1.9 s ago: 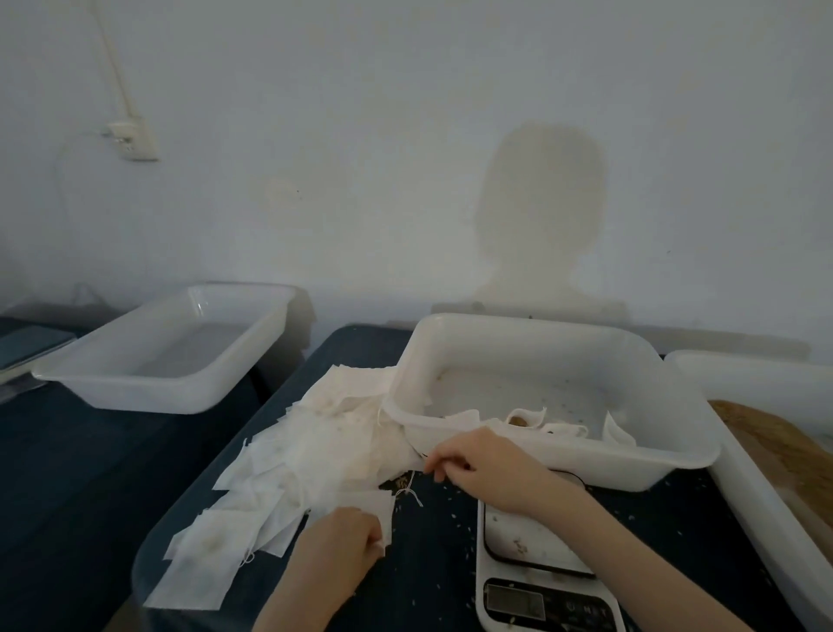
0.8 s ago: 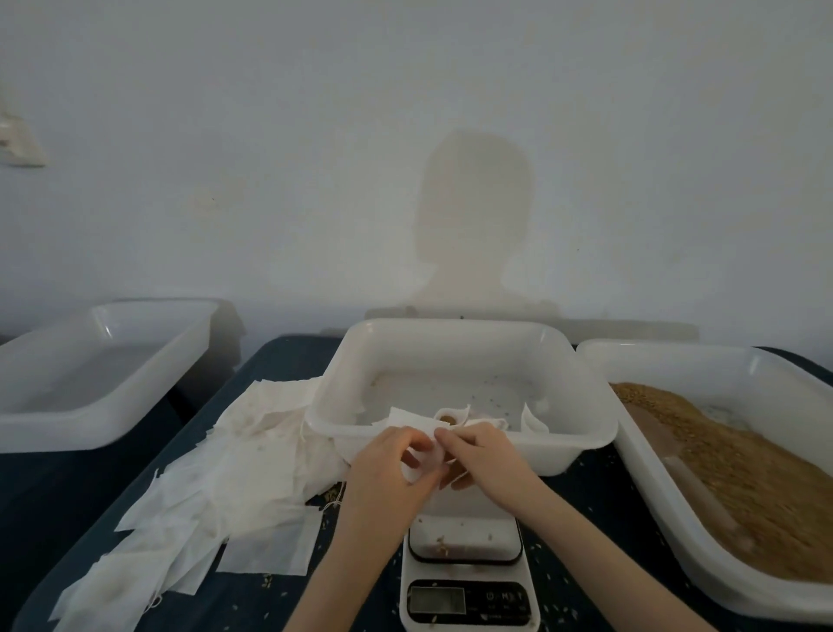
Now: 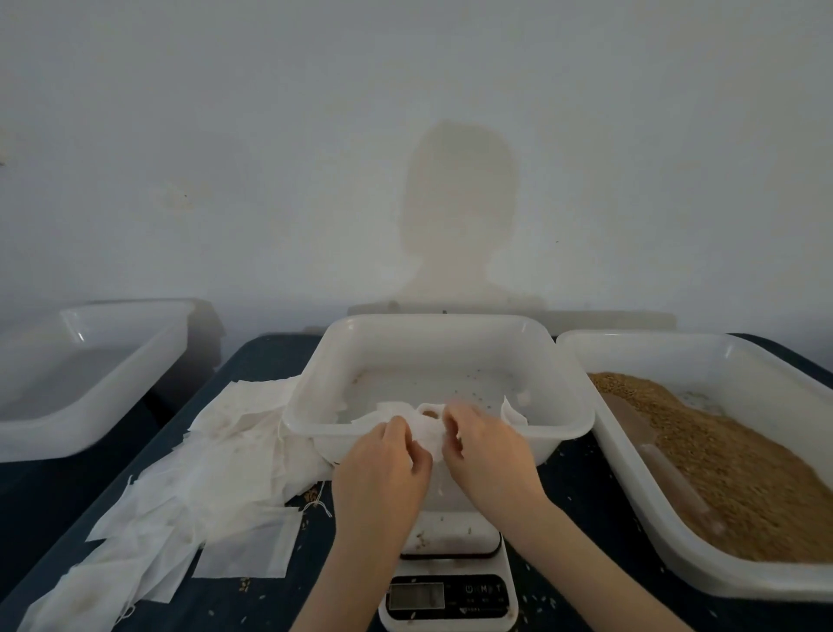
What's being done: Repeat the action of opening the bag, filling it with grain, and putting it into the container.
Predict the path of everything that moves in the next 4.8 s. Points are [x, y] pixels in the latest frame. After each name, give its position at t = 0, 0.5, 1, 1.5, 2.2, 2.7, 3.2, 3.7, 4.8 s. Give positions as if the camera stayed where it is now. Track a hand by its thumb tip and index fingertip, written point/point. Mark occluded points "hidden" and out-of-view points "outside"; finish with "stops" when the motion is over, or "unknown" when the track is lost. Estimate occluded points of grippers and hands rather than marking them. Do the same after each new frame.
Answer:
white drawstring filter bag: [429, 450] [439, 473] [434, 466] [446, 465] [445, 465] [488, 473] [483, 462] [492, 476] [486, 459]
clear plastic scoop: [648, 450] [648, 450] [648, 450] [648, 450] [648, 450] [648, 450] [643, 440] [680, 435] [632, 365]
left hand: [416, 436]/[410, 453] [444, 436]/[446, 444] [418, 426]/[414, 423] [433, 429]/[434, 418] [464, 495]/[465, 443] [508, 471]/[504, 464] [493, 467]/[490, 459] [500, 480]/[500, 481] [493, 468]/[498, 464]
right hand: [445, 430]/[446, 435] [430, 430]/[424, 444] [447, 438]/[422, 441] [446, 448]/[425, 455] [445, 464]/[447, 469] [500, 429]/[498, 462] [637, 468]/[674, 479] [706, 427]/[722, 438] [665, 396]/[654, 365]

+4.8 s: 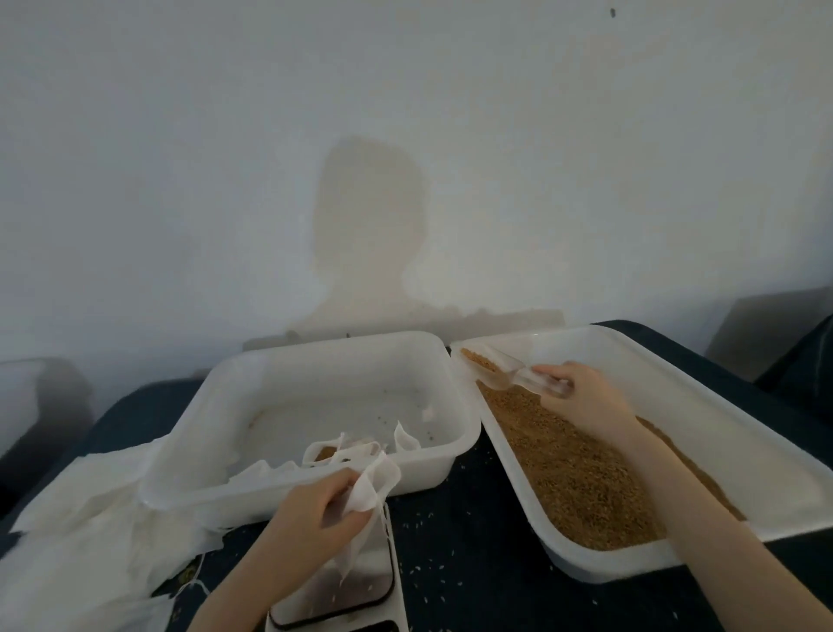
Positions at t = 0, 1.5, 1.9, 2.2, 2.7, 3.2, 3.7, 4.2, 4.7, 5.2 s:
white drawstring filter bag: [364, 498] [319, 513] [346, 512] [348, 507] [348, 494] [348, 520] [336, 525] [329, 529] [329, 529] [299, 540]
clear plastic scoop: [508, 370] [382, 463] [358, 431] [368, 434] [365, 431] [503, 392] [522, 443] [522, 455] stops
left hand: [373, 505]/[376, 501] [355, 520]/[334, 458] [379, 503]/[347, 473] [385, 502]/[353, 478] [377, 490]/[344, 462] [336, 519]/[347, 502] [299, 544]/[319, 520] [231, 546]/[247, 542] [243, 550]/[257, 548] [249, 553]/[262, 552]
right hand: [539, 395]/[528, 366] [445, 449]/[402, 435] [398, 358]/[370, 382] [428, 358]/[388, 373] [421, 369]/[403, 383] [554, 411]/[544, 398] [527, 433]/[553, 455] [400, 509]/[418, 542] [402, 514]/[416, 545] [265, 513]/[303, 525]

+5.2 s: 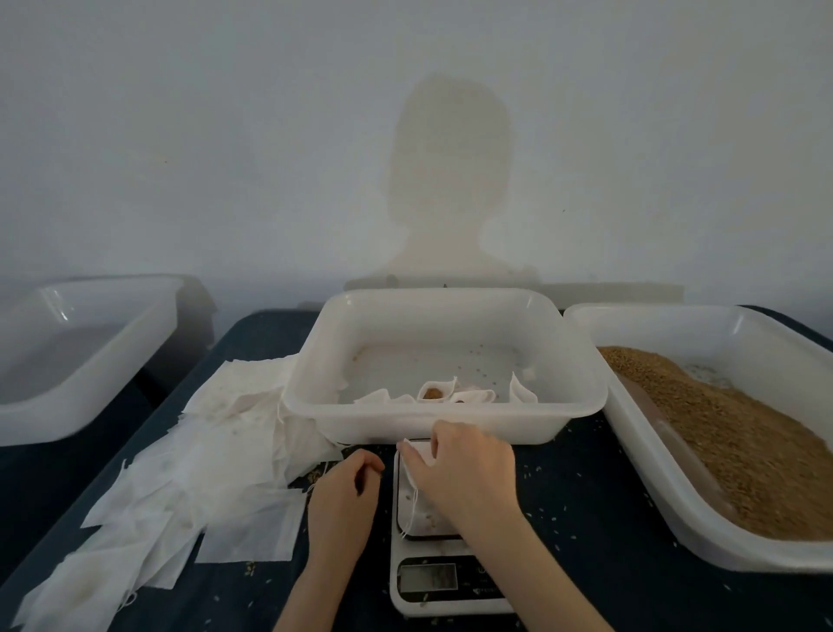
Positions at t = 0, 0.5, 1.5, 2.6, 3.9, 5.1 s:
white drawstring filter bag: [416, 466] [426, 439] [516, 444] [482, 442] [444, 456] [469, 430]
clear plastic scoop: [661, 427] [661, 427] [658, 416] [661, 347] [526, 410] [625, 371]
left hand: [372, 468]/[385, 470] [453, 498]/[396, 402] [533, 453]/[539, 444] [494, 440]/[484, 419] [486, 460]/[451, 400] [477, 417]/[477, 409]
right hand: [399, 435]/[431, 453] [440, 404]/[451, 437] [662, 418]/[715, 457] [726, 368]/[720, 379] [594, 391]/[564, 373] [691, 403]/[678, 386]

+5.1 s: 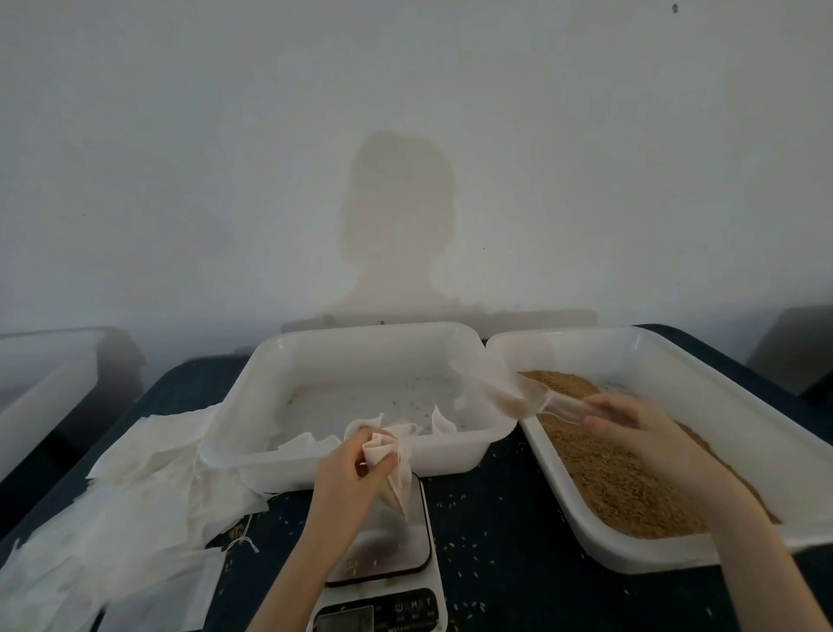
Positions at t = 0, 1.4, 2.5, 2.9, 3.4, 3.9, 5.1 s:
white drawstring filter bag: [389, 466] [377, 504] stops
clear plastic scoop: [527, 396] [557, 444] stops
left hand: [394, 453]/[394, 445] [303, 505]/[324, 507] [297, 506]/[315, 505] stops
right hand: [579, 421]/[569, 407] [435, 494]/[445, 507] [442, 489]/[444, 504] [445, 488]/[444, 506] [445, 490]/[446, 508] [445, 491]/[443, 507] [396, 506]/[376, 472]

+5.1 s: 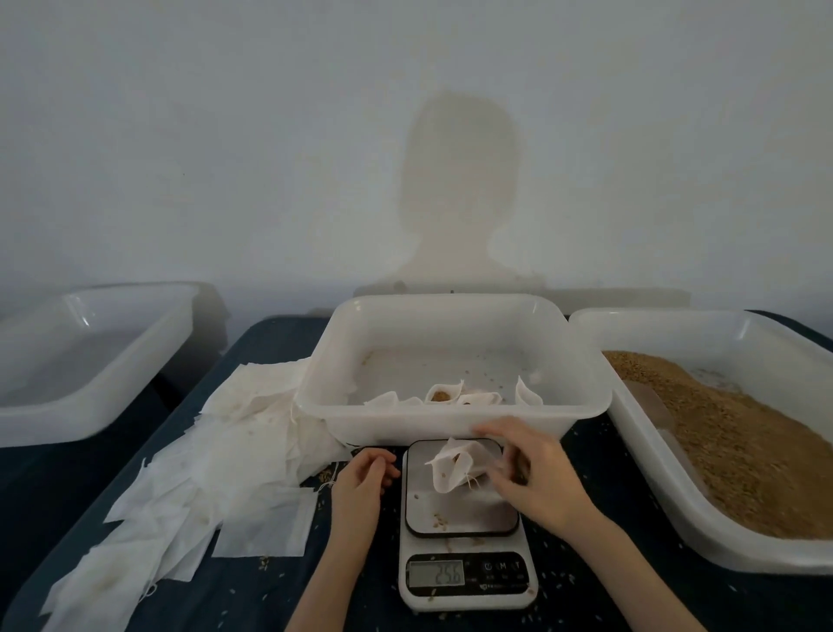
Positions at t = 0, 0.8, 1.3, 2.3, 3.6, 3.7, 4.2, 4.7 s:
white drawstring filter bag: [461, 465] [412, 352] [388, 400] [412, 394] stops
white drawstring filter bag: hidden hidden hidden [311, 435] [385, 435] [383, 435] [382, 436] [439, 416]
flat white filter bag: [265, 524] [265, 524] [265, 524] hidden [375, 543] [365, 536] [282, 520] [282, 520]
left hand: [378, 463]/[396, 462] [382, 463]/[398, 466] [388, 460]/[400, 463] [290, 419]/[295, 418] [378, 515]/[392, 483] [357, 506]/[376, 481] [391, 463]/[386, 460] [437, 410]/[430, 396]
right hand: [485, 469]/[467, 434] [408, 326]/[401, 326] [403, 388]/[388, 392] [320, 419]/[309, 427] [409, 414]/[389, 430] [407, 415]/[387, 432] [401, 418]/[385, 445] [452, 396]/[441, 417]

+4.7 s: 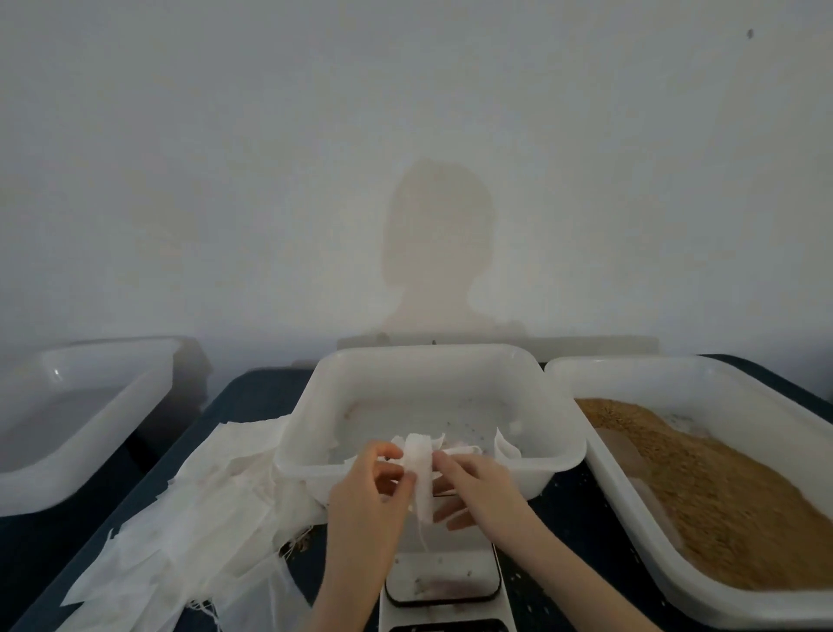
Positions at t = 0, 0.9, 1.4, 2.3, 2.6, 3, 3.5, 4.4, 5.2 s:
clear plastic scoop: [636, 478] [636, 478] [636, 478] [636, 478] [636, 478] [636, 478] [638, 463] [623, 443] [627, 395]
white drawstring filter bag: [418, 476] [470, 492] [477, 489] [485, 491] [487, 489] [494, 504] [510, 495] [556, 503] [545, 500]
left hand: [416, 469]/[409, 455] [468, 472]/[473, 468] [464, 457]/[468, 443] [485, 464]/[490, 452] [526, 507]/[504, 448] [509, 530]/[498, 479] [524, 508]/[508, 473] [567, 505]/[563, 491] [573, 529]/[557, 508]
right hand: [430, 454]/[421, 475] [469, 485]/[465, 509] [492, 474]/[485, 481] [486, 497]/[485, 512] [488, 493]/[507, 507] [495, 501]/[515, 537] [617, 466]/[669, 480] [656, 447]/[651, 453] [651, 407]/[651, 401]

